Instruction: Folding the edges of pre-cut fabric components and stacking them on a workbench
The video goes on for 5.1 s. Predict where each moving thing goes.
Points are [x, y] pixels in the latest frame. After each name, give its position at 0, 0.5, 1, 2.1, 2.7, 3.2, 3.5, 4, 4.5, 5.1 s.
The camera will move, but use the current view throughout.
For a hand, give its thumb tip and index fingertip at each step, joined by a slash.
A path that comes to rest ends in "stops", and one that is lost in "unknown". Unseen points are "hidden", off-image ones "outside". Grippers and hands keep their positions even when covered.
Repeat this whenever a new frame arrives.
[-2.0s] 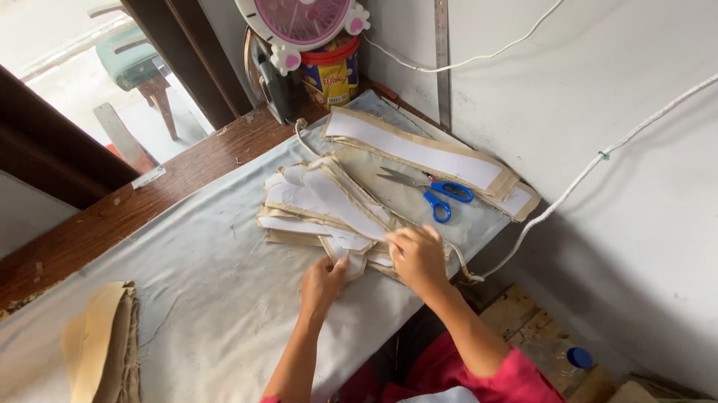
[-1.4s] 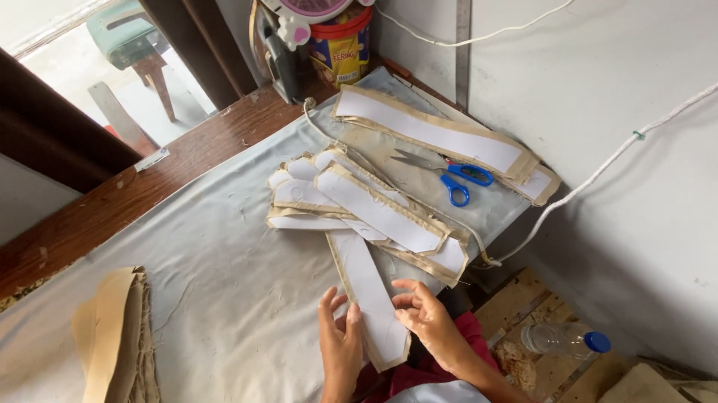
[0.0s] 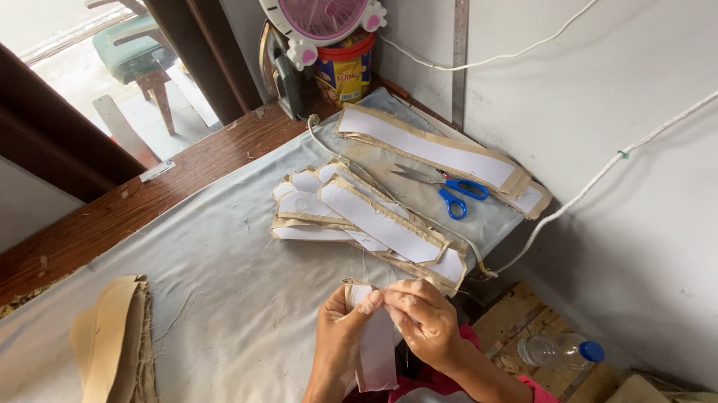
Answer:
beige fabric cuff with white interfacing: [375, 338] [375, 339] [377, 333] [437, 279] [381, 263] [409, 291] [405, 303] [394, 310] [390, 312] [396, 307]
left hand: [379, 295]/[364, 309] [369, 304]/[367, 304] [354, 297]/[345, 303] [413, 344]/[410, 295] [368, 251]/[343, 218] [387, 259]/[396, 240] [389, 283]/[400, 279] [382, 279]/[391, 270] [370, 266]/[376, 262] [387, 273]/[392, 273]
right hand: [389, 299]/[383, 298] [378, 289]/[379, 299] [374, 302]/[383, 304] [442, 289]/[439, 265] [428, 288]/[417, 264] [411, 257]/[398, 256] [403, 240]/[407, 258] [388, 257]/[376, 265] [391, 281]/[389, 263] [404, 271]/[406, 289]

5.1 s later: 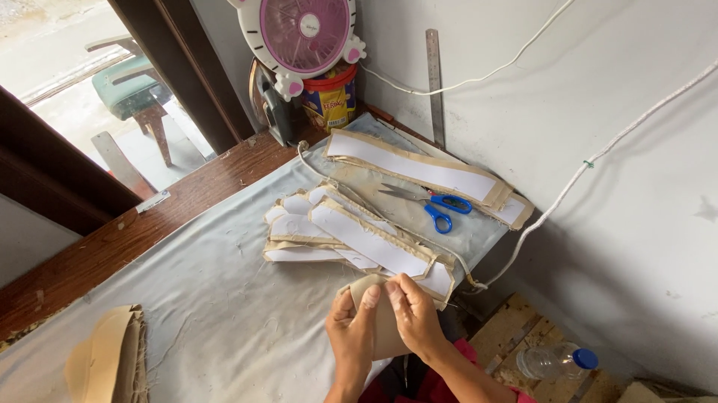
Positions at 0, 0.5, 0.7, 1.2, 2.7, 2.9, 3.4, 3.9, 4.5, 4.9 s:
beige fabric cuff with white interfacing: [384, 322] [382, 324] [384, 325] [368, 315] [343, 290] [340, 294] [344, 293] [339, 297] [332, 298] [328, 298]
left hand: [373, 290]/[378, 289] [357, 294]/[350, 318] [355, 286]/[335, 263] [343, 275]/[340, 280] [371, 307]/[368, 323] [347, 312]/[364, 305] [361, 312]/[363, 302] [372, 310]/[375, 289] [377, 296]/[371, 276] [377, 300]/[369, 279]
right hand: [390, 286]/[393, 305] [389, 292]/[387, 305] [392, 291]/[401, 310] [380, 315]/[381, 326] [387, 295]/[387, 267] [377, 305]/[380, 271] [378, 289]/[348, 294] [369, 287]/[373, 297] [388, 291]/[379, 282] [385, 294]/[375, 290]

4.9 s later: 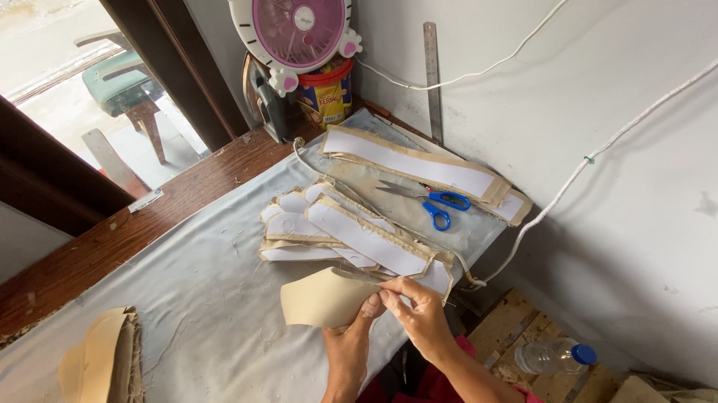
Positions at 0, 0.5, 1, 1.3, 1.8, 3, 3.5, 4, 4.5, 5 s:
beige fabric cuff with white interfacing: [326, 298] [335, 299] [345, 304] [344, 301] [339, 303] [91, 341] [113, 367] stops
beige fabric cuff with white interfacing: [368, 236] [368, 236] [368, 236] [368, 236] [368, 236] [368, 236] [367, 235] [368, 246] [363, 253] [355, 261]
left hand: [376, 299]/[368, 278] [298, 283]/[301, 275] [280, 326]/[274, 321] [329, 306]/[330, 283] [293, 304]/[282, 284] [24, 401]/outside unknown
right hand: [384, 293]/[374, 288] [393, 301]/[398, 314] [415, 279]/[413, 281] [359, 323]/[362, 287] [377, 340]/[386, 294] [380, 347]/[380, 309] [405, 280]/[410, 248] [413, 268]/[408, 260] [382, 280]/[390, 259] [363, 276]/[376, 271]

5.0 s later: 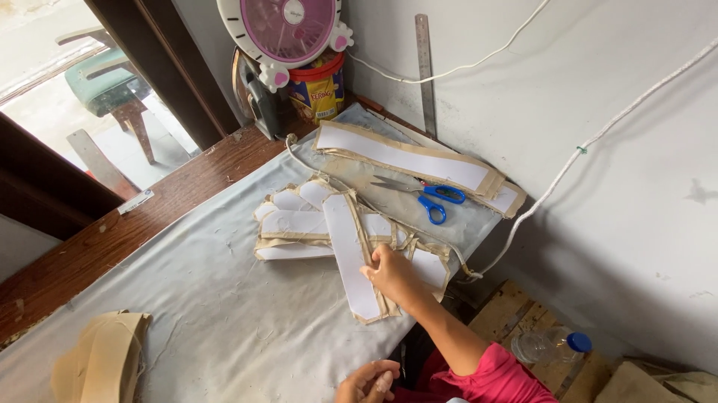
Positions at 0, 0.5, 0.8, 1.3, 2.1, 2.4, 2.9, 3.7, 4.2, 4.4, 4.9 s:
beige fabric cuff with white interfacing: [355, 255] [347, 260] [335, 281] [276, 358] [367, 339] [367, 350] [366, 355] [369, 341] [372, 337] [358, 339] [383, 340]
left hand: [389, 374]/[399, 368] [386, 366]/[396, 360] [340, 333]/[344, 317] [241, 352]/[256, 336] [355, 306]/[360, 307] [351, 303]/[352, 312] [356, 311]/[354, 314] [350, 319]/[331, 335] [333, 320]/[326, 311] [304, 325]/[303, 310] [392, 340]/[370, 340]
right hand: [362, 270]/[375, 265] [358, 263]/[360, 271] [343, 306]/[344, 313] [342, 347]/[340, 351] [372, 296]/[365, 284] [377, 313]/[360, 299] [374, 315]/[360, 307] [364, 306]/[372, 315] [377, 302]/[375, 308] [364, 325]/[367, 319] [391, 325]/[360, 311]

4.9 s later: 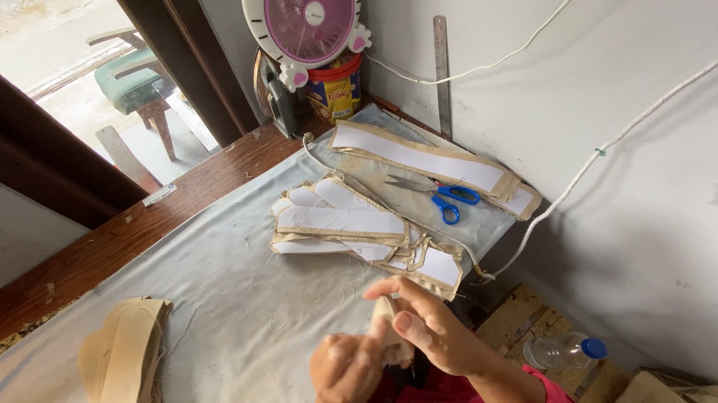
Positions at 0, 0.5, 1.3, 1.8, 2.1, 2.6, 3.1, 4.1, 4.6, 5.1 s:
beige fabric cuff with white interfacing: [389, 332] [321, 307] [362, 314] [375, 357] [379, 357] [389, 360] [391, 361] [381, 343] [394, 353] [393, 360]
left hand: [398, 334]/[376, 333] [283, 305]/[313, 289] [342, 300]/[333, 265] [362, 316]/[371, 321] [352, 317]/[343, 346] [377, 331]/[383, 341] [369, 319]/[378, 316] [366, 318]/[361, 316] [368, 326]/[366, 326] [376, 326]/[376, 320]
right hand: [397, 317]/[368, 304] [395, 357]/[383, 375] [362, 305]/[372, 281] [385, 285]/[378, 300] [374, 278]/[376, 300] [372, 276]/[379, 297] [362, 282]/[373, 298] [380, 315]/[376, 311] [384, 315]/[379, 317] [387, 316]/[383, 325]

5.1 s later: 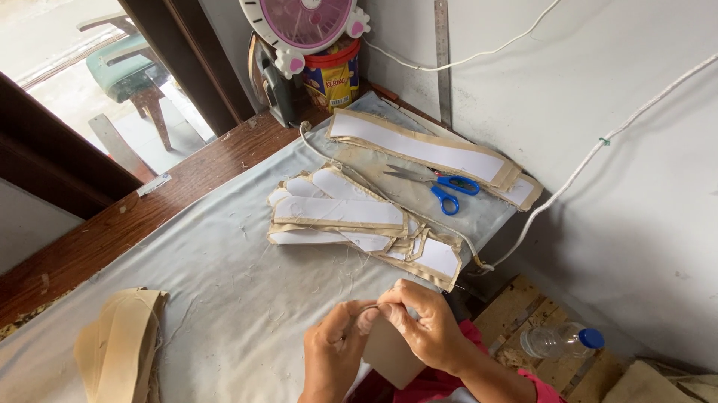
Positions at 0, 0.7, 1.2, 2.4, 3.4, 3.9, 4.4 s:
beige fabric cuff with white interfacing: [390, 349] [358, 331] [329, 305] [336, 295] [311, 311] [352, 292] [348, 292]
left hand: [374, 316]/[373, 310] [316, 298]/[324, 297] [228, 305]/[241, 307] [349, 311]/[358, 298] [357, 310]/[366, 306] [269, 322]/[278, 358] [340, 300]/[338, 271]
right hand: [384, 306]/[380, 315] [369, 324]/[370, 333] [401, 279]/[396, 279] [384, 287]/[353, 285] [372, 307]/[369, 302] [411, 275]/[415, 283] [352, 308]/[346, 273]

